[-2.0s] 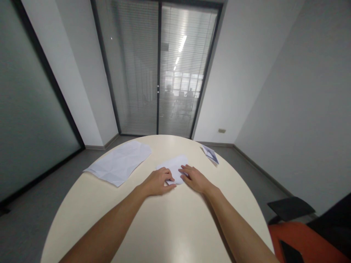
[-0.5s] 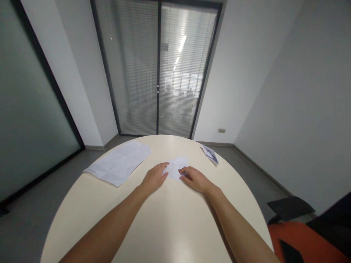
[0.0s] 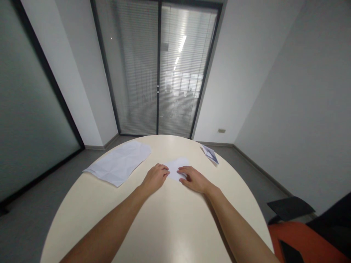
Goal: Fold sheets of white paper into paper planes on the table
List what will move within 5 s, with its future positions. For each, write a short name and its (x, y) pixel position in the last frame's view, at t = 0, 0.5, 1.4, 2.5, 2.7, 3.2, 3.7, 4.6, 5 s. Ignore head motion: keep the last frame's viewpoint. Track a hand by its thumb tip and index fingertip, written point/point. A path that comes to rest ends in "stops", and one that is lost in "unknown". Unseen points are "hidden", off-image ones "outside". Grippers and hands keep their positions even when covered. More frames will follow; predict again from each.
folded white paper sheet: (174, 170) (174, 172) (174, 174) (175, 174) (175, 175) (179, 185) (175, 183) (175, 175) (175, 175)
left hand: (168, 174)/(171, 174) (174, 180)/(173, 174) (176, 185)/(174, 173) (176, 183)/(176, 176) (175, 182)/(174, 177) (175, 180)/(175, 177) (176, 183)/(177, 175) stops

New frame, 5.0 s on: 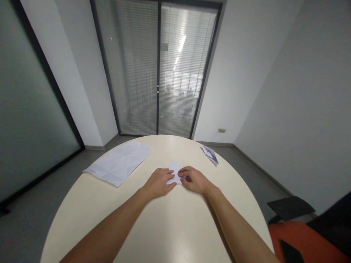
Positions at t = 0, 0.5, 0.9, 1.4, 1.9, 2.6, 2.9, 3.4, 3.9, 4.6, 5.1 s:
left hand: (176, 183)/(176, 178) (175, 179)/(175, 178) (171, 173)/(170, 174) (171, 174)/(170, 178) (168, 171)/(169, 173) (165, 175)/(171, 172) (167, 175)/(173, 175) (171, 176)/(172, 177) (174, 178)/(172, 175) (176, 182)/(174, 179) (175, 184)/(174, 180)
right hand: (182, 179)/(177, 177) (180, 182)/(177, 177) (181, 178)/(180, 181) (188, 177)/(187, 179) (191, 171)/(189, 174) (192, 172)/(187, 170) (185, 175)/(179, 173) (183, 178)/(178, 173) (183, 181)/(178, 182) (187, 179)/(181, 175) (185, 178)/(181, 175)

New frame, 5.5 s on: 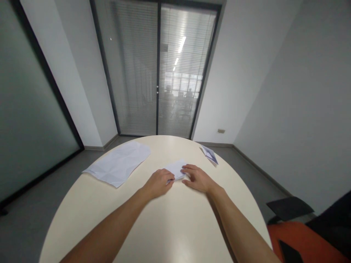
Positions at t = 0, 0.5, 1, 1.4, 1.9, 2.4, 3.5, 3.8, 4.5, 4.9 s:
folded white paper sheet: (175, 172) (177, 169) (177, 168) (177, 164) (177, 173) (178, 175) (174, 174) (174, 173) (172, 176) (171, 176)
left hand: (173, 180)/(176, 180) (170, 177)/(171, 176) (166, 168)/(167, 169) (163, 165)/(163, 160) (161, 169)/(161, 162) (168, 180)/(176, 179) (171, 179)/(172, 174) (173, 179)/(172, 171) (170, 179)/(170, 171) (174, 183)/(176, 175)
right hand: (184, 181)/(181, 171) (186, 172)/(186, 174) (188, 171)/(186, 165) (190, 166)/(192, 156) (191, 169)/(191, 162) (191, 170)/(188, 164) (180, 176)/(175, 169) (182, 174)/(180, 175) (184, 179)/(179, 177) (183, 176)/(180, 174)

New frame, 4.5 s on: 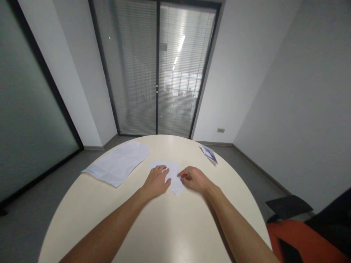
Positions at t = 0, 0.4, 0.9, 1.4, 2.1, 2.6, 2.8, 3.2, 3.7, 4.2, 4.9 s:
left hand: (169, 179)/(170, 171) (173, 183)/(176, 175) (176, 184)/(174, 174) (177, 186)/(178, 176) (176, 184)/(178, 176) (175, 181)/(175, 174) (176, 182)/(177, 173) (175, 184)/(175, 175) (175, 182)/(176, 175) (163, 171)/(163, 174) (159, 170)/(156, 167)
right hand: (184, 178)/(178, 176) (183, 175)/(180, 173) (183, 174)/(183, 171) (184, 173)/(182, 170) (186, 174)/(178, 167) (184, 174)/(176, 164) (182, 173)/(176, 165) (184, 172)/(178, 170) (178, 176)/(177, 175) (179, 176)/(179, 175) (182, 177)/(182, 174)

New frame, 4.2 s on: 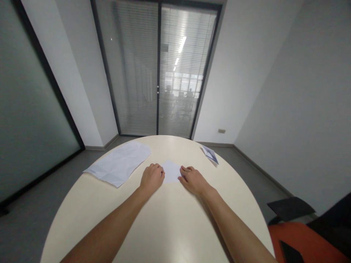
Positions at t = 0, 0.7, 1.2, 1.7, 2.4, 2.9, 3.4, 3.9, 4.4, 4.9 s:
left hand: (163, 172)/(163, 174) (159, 170)/(156, 167) (159, 171)/(159, 167) (158, 170)/(160, 171) (167, 178)/(165, 173) (162, 177)/(164, 173) (162, 176)/(164, 174) (162, 178)/(164, 173) (160, 169)/(161, 170) (158, 170)/(162, 168)
right hand: (180, 177)/(180, 175) (182, 177)/(182, 174) (181, 177)/(182, 174) (181, 178)/(182, 174) (184, 176)/(184, 166) (188, 178)/(186, 167) (189, 178)/(186, 169) (191, 174)/(187, 172) (190, 171)/(187, 170) (190, 170)/(187, 165)

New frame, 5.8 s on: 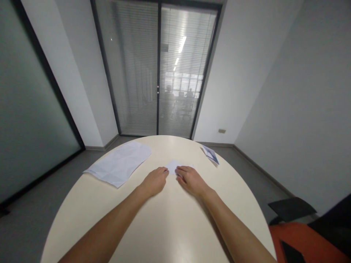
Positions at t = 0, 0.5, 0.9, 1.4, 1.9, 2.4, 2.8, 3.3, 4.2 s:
folded white paper sheet: (173, 169) (174, 169) (174, 169) (172, 178) (173, 177) (173, 175) (175, 173) (177, 173) (175, 169)
left hand: (164, 177)/(171, 174) (173, 183)/(172, 172) (174, 180)/(171, 172) (170, 179)/(171, 174) (171, 179)/(175, 178) (174, 184)/(173, 180) (173, 182)/(175, 181) (171, 179)/(176, 180) (166, 169)/(167, 165)
right hand: (178, 178)/(174, 172) (178, 178)/(183, 167) (182, 175)/(182, 179) (181, 183)/(177, 182) (184, 178)/(179, 175) (181, 183)/(178, 177) (181, 183)/(178, 176) (181, 184)/(178, 169) (186, 169)/(183, 166)

